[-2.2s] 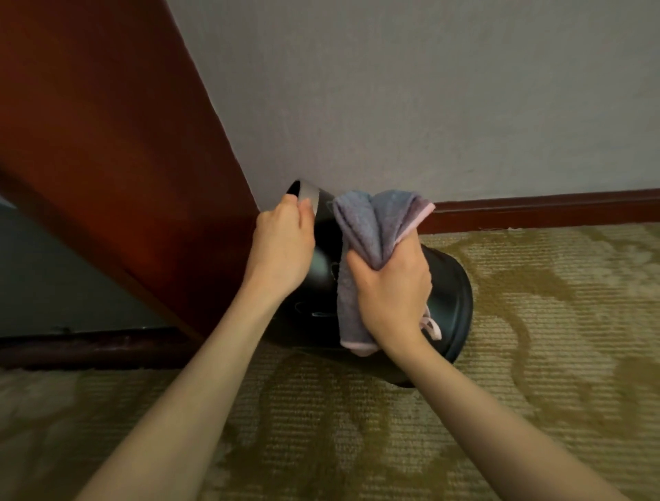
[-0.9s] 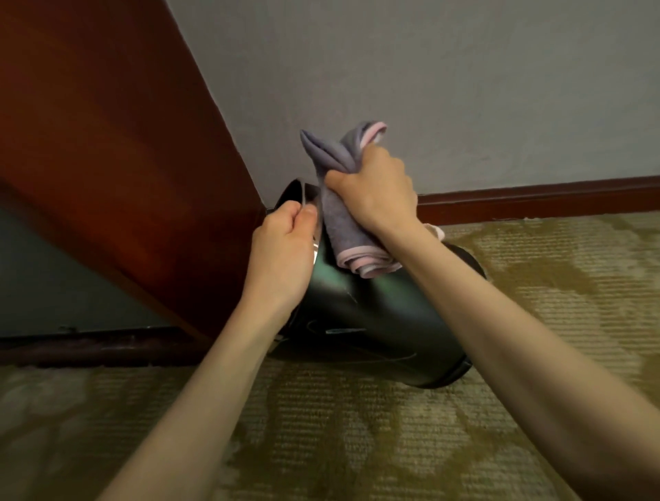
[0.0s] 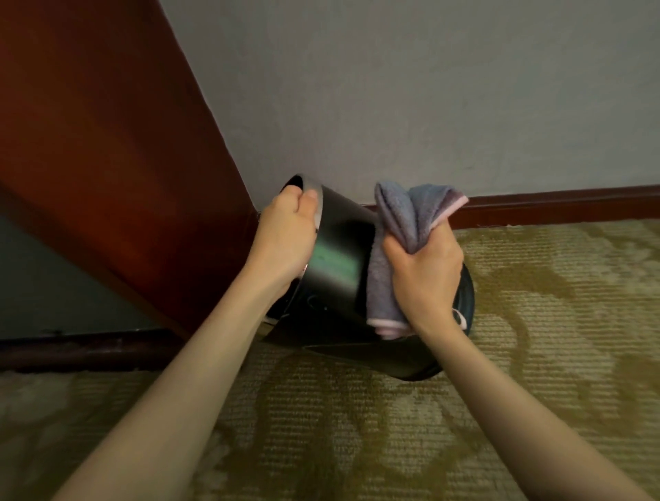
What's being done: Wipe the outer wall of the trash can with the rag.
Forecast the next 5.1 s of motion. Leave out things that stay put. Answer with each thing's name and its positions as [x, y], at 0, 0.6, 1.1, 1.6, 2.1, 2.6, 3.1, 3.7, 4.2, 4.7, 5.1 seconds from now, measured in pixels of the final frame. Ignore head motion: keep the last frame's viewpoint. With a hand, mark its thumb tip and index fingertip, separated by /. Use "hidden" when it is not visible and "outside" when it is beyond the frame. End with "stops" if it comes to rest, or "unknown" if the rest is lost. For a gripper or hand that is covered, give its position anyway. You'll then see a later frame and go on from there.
black trash can with silver rim: [359, 287] [367, 297] [368, 301] [363, 302] [380, 285] [402, 272] [400, 285] [364, 319] [352, 309] [338, 299] [339, 302]
purple-gray rag with pink trim: [404, 248] [407, 247] [379, 217] [434, 255] [439, 268] [485, 259] [468, 253] [425, 258] [434, 265] [412, 290] [417, 259]
left hand: [308, 186]/[313, 213] [305, 207]/[306, 240] [301, 220]/[298, 249] [289, 222]/[288, 257] [346, 177]/[345, 207] [358, 249]/[358, 258] [358, 249]/[334, 291] [310, 237]/[301, 279] [291, 203]/[279, 257] [271, 207]/[269, 252] [274, 212]/[275, 256]
right hand: [387, 232]/[410, 215] [389, 223]/[415, 218] [356, 193]/[377, 189] [419, 231]/[442, 226] [421, 256]/[454, 232] [479, 239]/[493, 238] [460, 226]/[468, 223] [409, 239]/[425, 239] [423, 248]/[443, 238] [392, 278]/[418, 253] [400, 235]/[421, 232]

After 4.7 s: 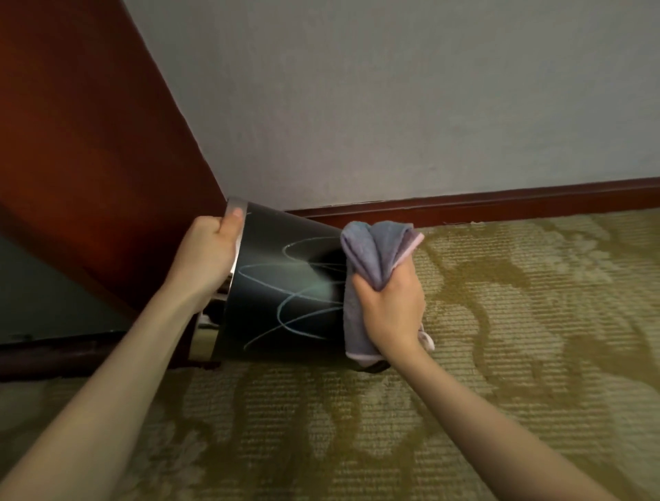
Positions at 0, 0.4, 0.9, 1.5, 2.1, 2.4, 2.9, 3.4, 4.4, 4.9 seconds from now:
black trash can with silver rim: [304, 289] [306, 292] [311, 294] [308, 284] [306, 292] [317, 295] [309, 292] [304, 287] [314, 297] [306, 301]
purple-gray rag with pink trim: [373, 279] [379, 252] [378, 238] [363, 284] [361, 239] [373, 236] [345, 234] [332, 277] [352, 226] [316, 225]
left hand: [238, 205]/[238, 247] [241, 210]/[245, 251] [246, 214]/[244, 262] [248, 198]/[246, 245] [250, 215]/[251, 257] [257, 223]/[261, 258] [248, 217]/[242, 265] [258, 200]/[254, 236] [268, 233]/[277, 267] [251, 219]/[245, 261]
right hand: [354, 268]/[379, 245] [363, 230]/[383, 227] [359, 219]/[376, 214] [346, 279]/[376, 251] [343, 215]/[364, 214] [345, 221]/[362, 216] [328, 218]/[347, 204] [314, 277]/[348, 249] [322, 213]/[336, 201] [296, 205]/[320, 191]

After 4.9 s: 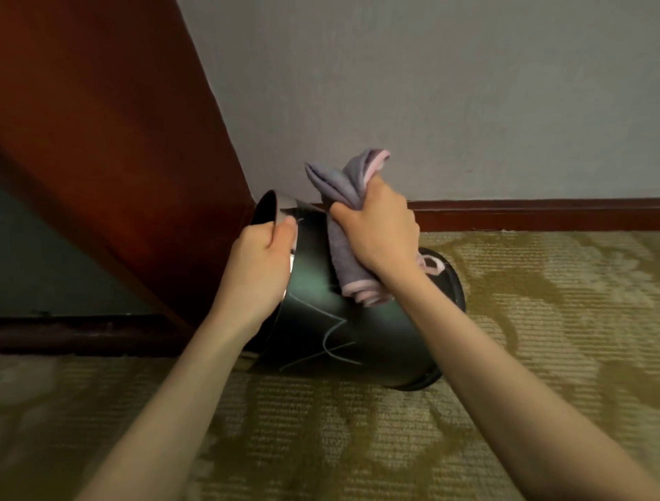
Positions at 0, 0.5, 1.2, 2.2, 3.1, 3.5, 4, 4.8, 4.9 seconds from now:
black trash can with silver rim: [340, 305] [341, 289] [346, 303] [344, 290] [344, 296] [347, 295] [348, 286] [342, 288] [339, 285]
purple-gray rag with pink trim: [353, 222] [336, 272] [360, 214] [319, 219] [357, 202] [371, 207] [307, 228] [390, 219] [409, 227]
left hand: [288, 211]/[279, 256] [290, 194]/[297, 233] [309, 215]/[305, 256] [279, 189]/[288, 225] [309, 210]/[302, 256] [308, 206]/[318, 240] [269, 195]/[296, 205] [272, 201]/[282, 218] [270, 199]/[276, 219]
right hand: [334, 200]/[359, 186] [318, 271]/[357, 234] [338, 186]/[356, 183] [305, 201]/[327, 190] [329, 180]/[346, 171] [356, 185]/[373, 179] [296, 211]/[321, 194] [376, 199]/[396, 196] [397, 207]/[416, 205]

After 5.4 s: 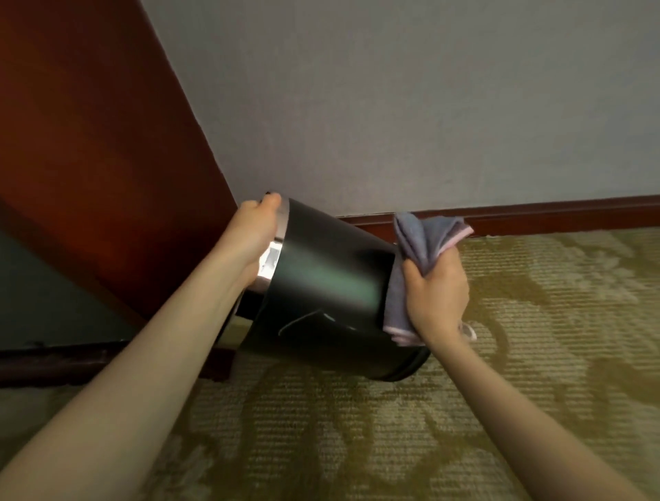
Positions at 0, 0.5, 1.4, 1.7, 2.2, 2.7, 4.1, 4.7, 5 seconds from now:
black trash can with silver rim: [330, 291] [347, 286] [355, 307] [353, 299] [340, 291] [351, 303] [347, 307] stops
purple-gray rag with pink trim: [418, 269] [438, 271] [429, 268] [422, 257] [399, 283] [398, 246] [368, 233] [367, 213] [338, 222]
left hand: [273, 191]/[269, 198] [312, 254]/[316, 250] [307, 221]/[287, 261] [302, 205]/[288, 248] [289, 193]/[284, 237] [301, 221]/[292, 262] [319, 223]/[313, 265] [337, 239]/[330, 287] [302, 212]/[308, 256]
right hand: [408, 256]/[428, 242] [435, 252]/[452, 254] [420, 243]/[434, 247] [413, 237]/[429, 236] [385, 270]/[418, 252] [385, 218]/[403, 217] [356, 203]/[369, 205] [352, 186]/[370, 179] [329, 191]/[346, 183]

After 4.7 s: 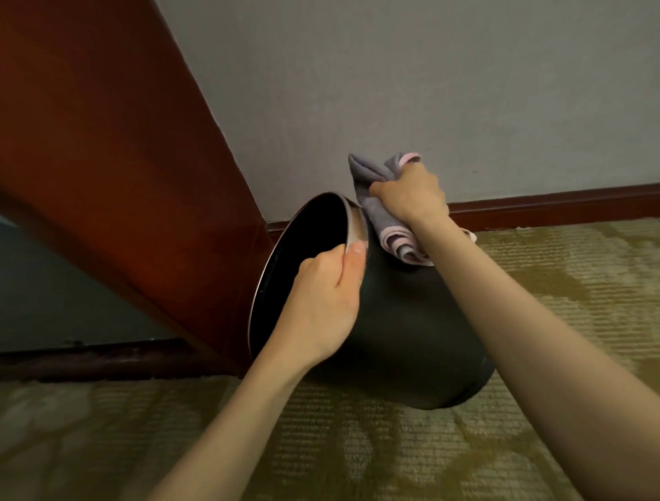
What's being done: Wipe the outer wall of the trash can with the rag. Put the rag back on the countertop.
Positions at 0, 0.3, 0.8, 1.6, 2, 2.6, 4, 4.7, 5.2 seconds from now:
black trash can with silver rim: [373, 310] [368, 311] [345, 298] [361, 280] [352, 270] [419, 247] [393, 243] stops
purple-gray rag with pink trim: [390, 209] [361, 220] [436, 254] [355, 256] [430, 259] [495, 312] [449, 381] [286, 72] hidden
left hand: [361, 238]/[355, 288] [323, 211]/[331, 256] [271, 219]/[275, 260] [299, 194]/[311, 197] [311, 180]/[310, 189] [420, 267]/[410, 266] [422, 348]/[394, 287] outside unknown
right hand: [373, 182]/[392, 173] [350, 188]/[368, 179] [423, 235]/[446, 222] [335, 246]/[371, 212] [416, 249]/[446, 230] [498, 287]/[499, 289] [453, 378]/[420, 356] [274, 71]/[261, 86] unknown

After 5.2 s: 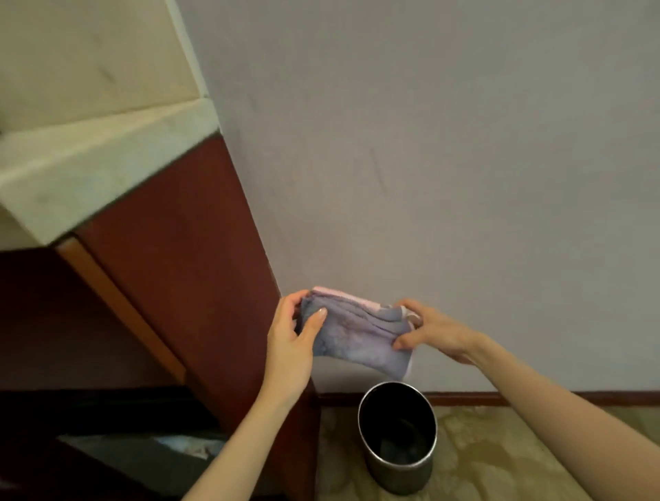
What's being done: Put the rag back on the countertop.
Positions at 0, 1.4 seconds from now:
purple-gray rag with pink trim: [356, 333] [152, 60]
left hand: [321, 310]/[316, 295] [66, 26]/[80, 38]
right hand: [396, 352]/[388, 322] [206, 26]/outside

